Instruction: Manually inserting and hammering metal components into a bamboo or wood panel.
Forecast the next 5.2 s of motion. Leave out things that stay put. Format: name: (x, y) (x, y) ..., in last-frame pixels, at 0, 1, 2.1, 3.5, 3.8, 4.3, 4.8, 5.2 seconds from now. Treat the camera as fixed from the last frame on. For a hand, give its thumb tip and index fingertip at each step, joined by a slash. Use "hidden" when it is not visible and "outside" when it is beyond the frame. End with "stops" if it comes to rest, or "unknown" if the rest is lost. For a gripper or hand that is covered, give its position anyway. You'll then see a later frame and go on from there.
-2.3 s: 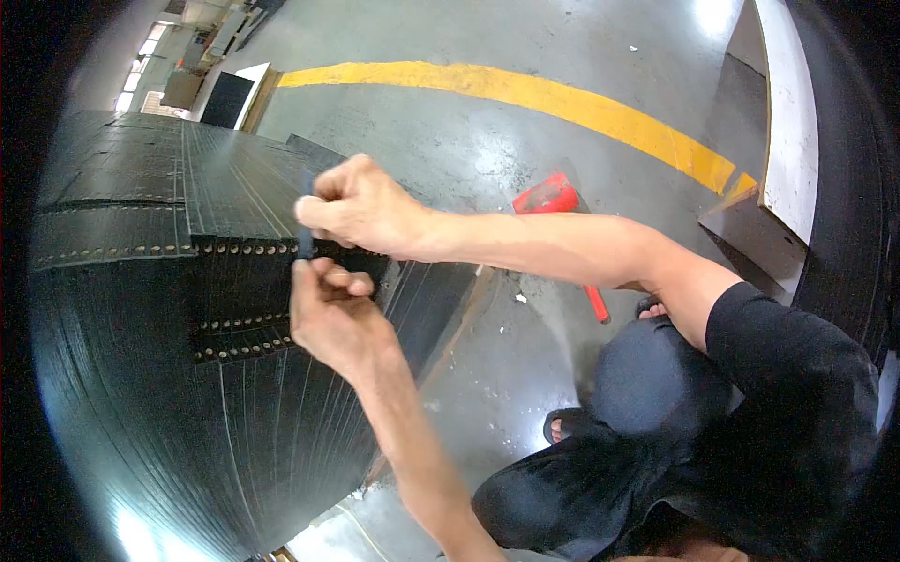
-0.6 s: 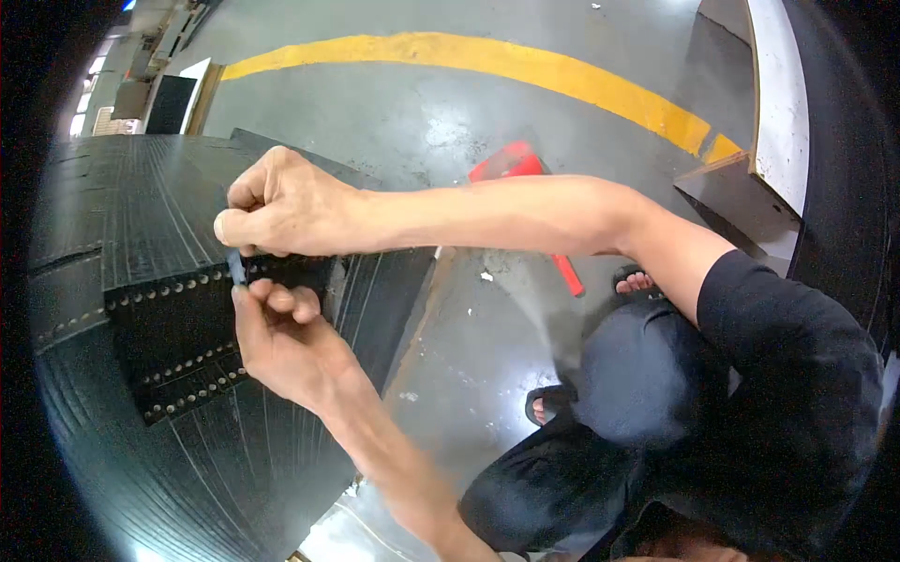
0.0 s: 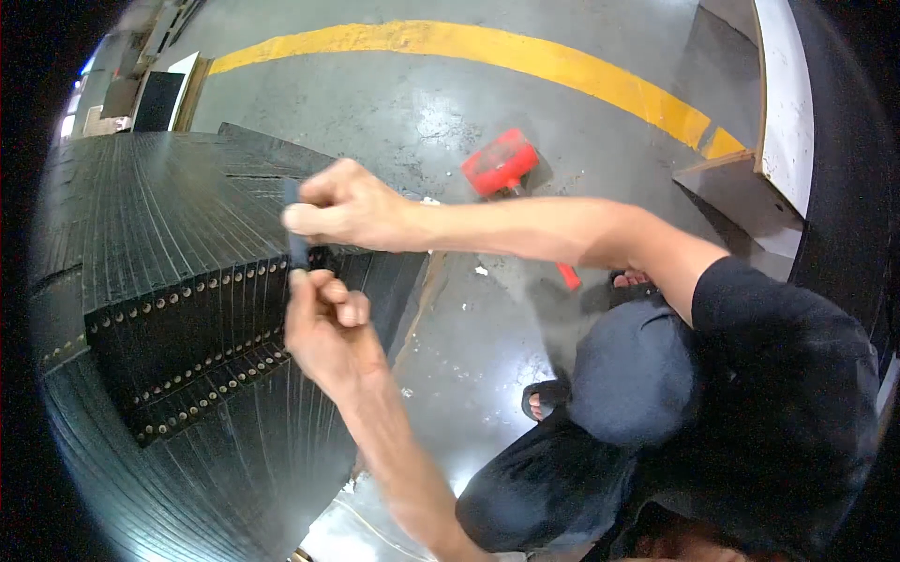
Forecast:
thin dark metal blade: (297, 242) (340, 325) (237, 345) (138, 297) (140, 291) (119, 324) (162, 295) (149, 302)
left hand: (291, 274)/(316, 275) (335, 368)/(358, 373) (251, 399)/(281, 402) (149, 333)/(169, 333) (154, 328)/(172, 334) (145, 367)/(157, 332) (170, 328)/(190, 308) (164, 338)/(190, 318)
right hand: (292, 222)/(325, 237) (152, 303)/(164, 274) (200, 245)/(249, 242) (123, 250)/(166, 264) (129, 249)/(176, 249) (91, 301)/(131, 300) (131, 277)/(163, 273) (129, 281)/(156, 270)

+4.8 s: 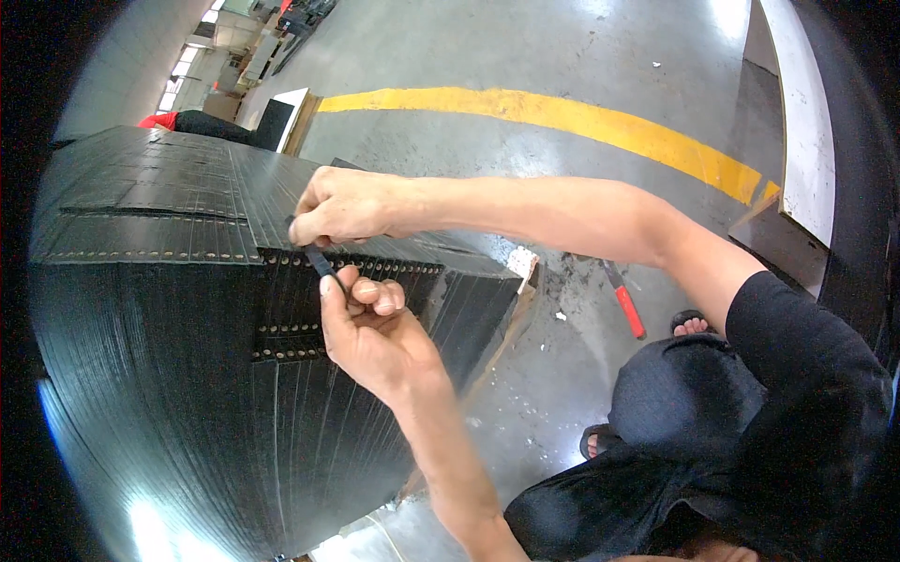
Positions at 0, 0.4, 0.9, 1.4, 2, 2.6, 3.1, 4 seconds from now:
thin dark metal blade: (318, 261) (306, 262) (331, 270) (357, 270) (405, 270) (453, 273) (529, 336) (523, 367)
left hand: (320, 283)/(344, 273) (316, 287)/(344, 278) (344, 293)/(370, 285) (371, 294)/(394, 288) (413, 288)/(435, 284) (458, 285)/(477, 284) (522, 358)/(532, 370) (522, 348)/(527, 356)
right hand: (292, 243)/(316, 249) (291, 243)/(308, 247) (322, 247)/(339, 254) (342, 250)/(377, 257) (388, 251)/(417, 266) (443, 260)/(467, 278) (435, 262)/(419, 218) (449, 336)/(418, 291)

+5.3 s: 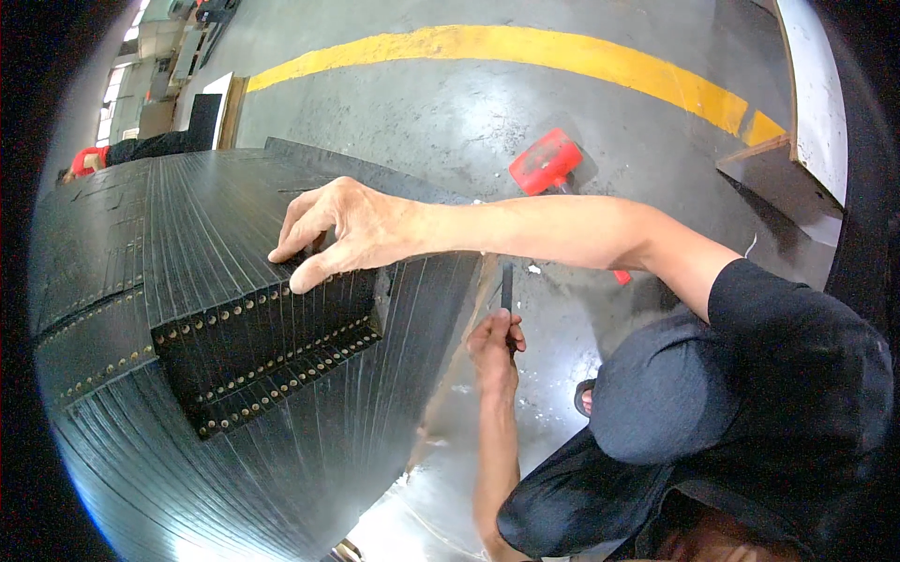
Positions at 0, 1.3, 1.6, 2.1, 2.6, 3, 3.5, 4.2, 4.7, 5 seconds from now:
thin dark metal blade: (506, 292) (304, 279) (387, 305) (450, 315) (447, 303) (401, 281) (358, 301) (307, 293) (330, 282) (384, 267)
left hand: (506, 312)/(513, 321) (305, 315)/(329, 315) (381, 346)/(405, 353) (431, 325)/(452, 342) (428, 326)/(442, 338) (388, 324)/(412, 331) (357, 330)/(381, 335) (311, 320)/(335, 318) (328, 313)/(355, 306) (378, 295)/(399, 290)
right hand: (305, 293)/(287, 259) (275, 259)/(331, 271) (374, 273)/(402, 272) (345, 287)/(328, 242) (345, 276)/(326, 255) (357, 239)/(364, 241) (336, 277)/(372, 286) (292, 265)/(333, 277) (317, 256)/(354, 270) (378, 239)/(407, 256)

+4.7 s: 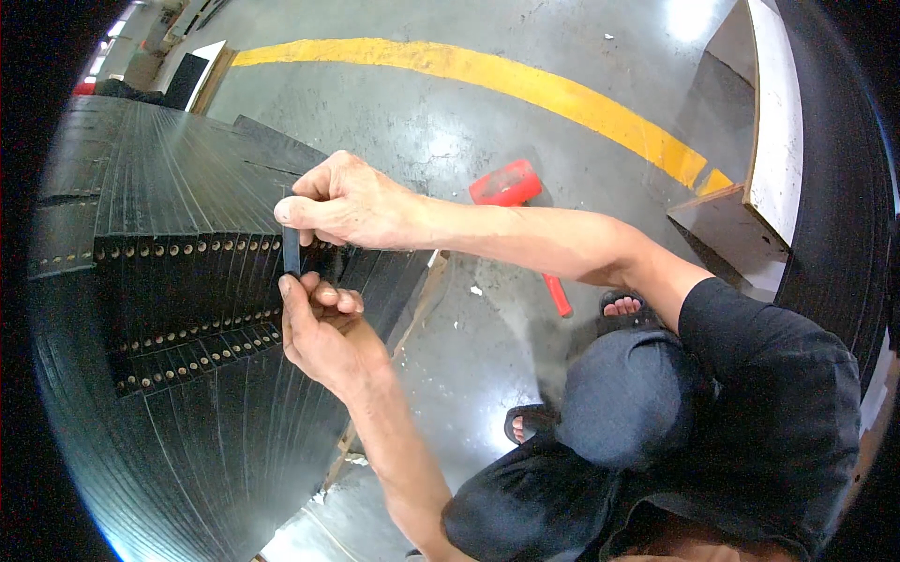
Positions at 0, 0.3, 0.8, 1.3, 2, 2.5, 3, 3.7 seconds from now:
thin dark metal blade: (291, 246) (345, 247) (342, 248) (340, 248) (266, 259) (332, 253) (345, 250) (344, 301)
left hand: (280, 281)/(310, 278) (332, 275)/(355, 274) (329, 274)/(346, 267) (328, 276)/(348, 270) (256, 299)/(283, 287) (326, 282)/(352, 278) (342, 275)/(364, 269) (333, 337)/(355, 352)
right hand: (286, 212)/(318, 239) (346, 215)/(371, 239) (337, 213)/(354, 234) (340, 216)/(362, 241) (252, 211)/(290, 243) (328, 218)/(355, 236) (332, 219)/(352, 237) (341, 224)/(360, 216)

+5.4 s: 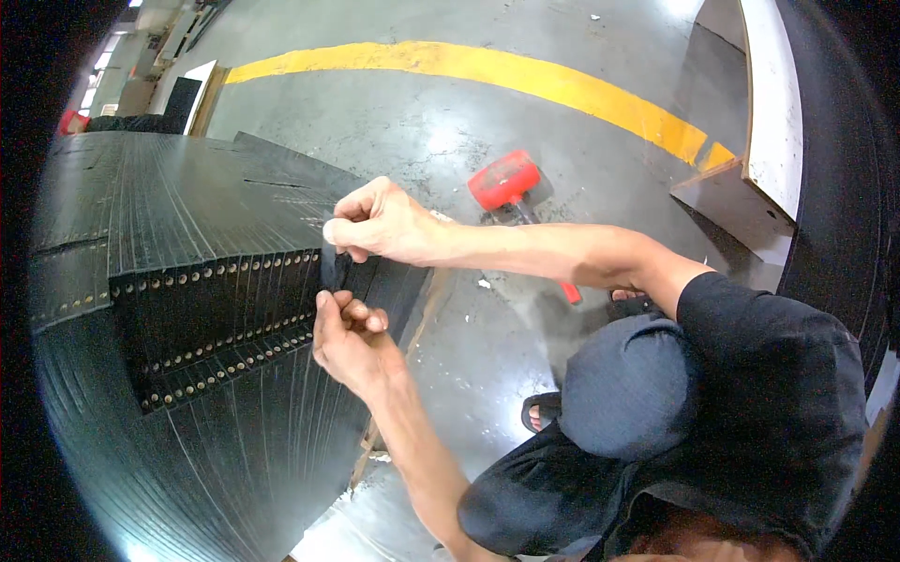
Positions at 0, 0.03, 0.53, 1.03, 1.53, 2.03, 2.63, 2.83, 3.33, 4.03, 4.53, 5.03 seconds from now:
thin dark metal blade: (328, 264) (324, 265) (322, 266) (359, 300) (344, 342) (297, 374) (206, 327) (183, 299) (139, 303) (164, 298) (172, 278) (202, 269)
left hand: (320, 295)/(342, 297) (319, 298)/(340, 300) (315, 296)/(339, 300) (339, 335)/(360, 354) (313, 367)/(336, 388) (268, 410)/(289, 426) (199, 383)/(224, 394) (178, 356)/(206, 365) (155, 356)/(176, 350) (169, 346)/(199, 326) (175, 324)/(199, 335) (200, 312)/(227, 321)
right hand: (332, 233)/(349, 250) (328, 235)/(345, 252) (327, 231)/(345, 248) (336, 234)/(357, 237) (203, 295)/(175, 235) (207, 290)/(187, 251) (223, 247)/(218, 231) (179, 263)/(195, 254) (106, 244)/(156, 241) (141, 238)/(181, 237) (156, 219)/(208, 219) (192, 214)/(243, 220)

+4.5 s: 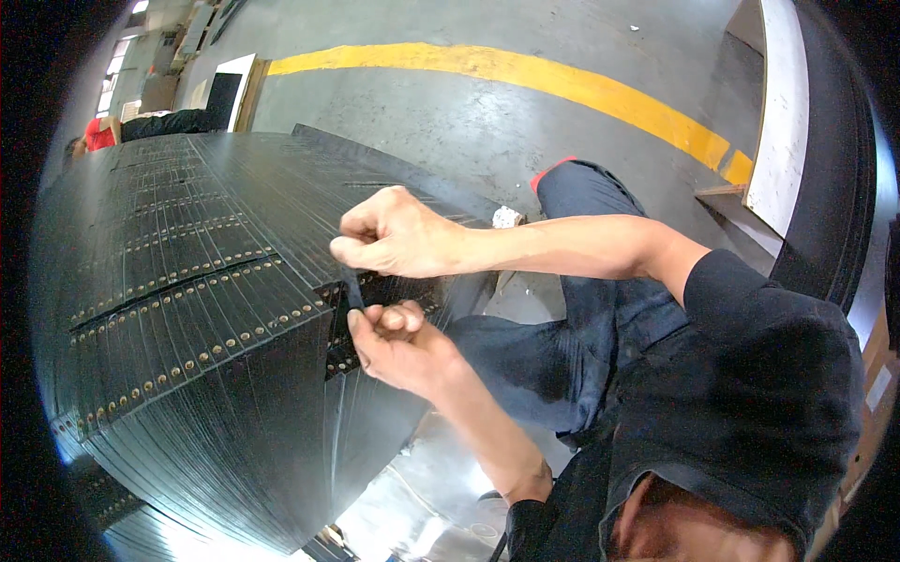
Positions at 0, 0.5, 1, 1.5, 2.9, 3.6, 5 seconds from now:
thin dark metal blade: (352, 285) (370, 276) (361, 277) (374, 282) (470, 334) stops
left hand: (347, 315)/(374, 321) (364, 304)/(391, 309) (354, 306)/(384, 315) (372, 312)/(398, 312) (465, 362)/(484, 360) stops
right hand: (339, 247)/(382, 246) (361, 240)/(402, 242) (352, 236)/(392, 241) (362, 244)/(393, 255) (360, 291)/(344, 255) (353, 285)/(334, 256) (392, 307)/(363, 274)

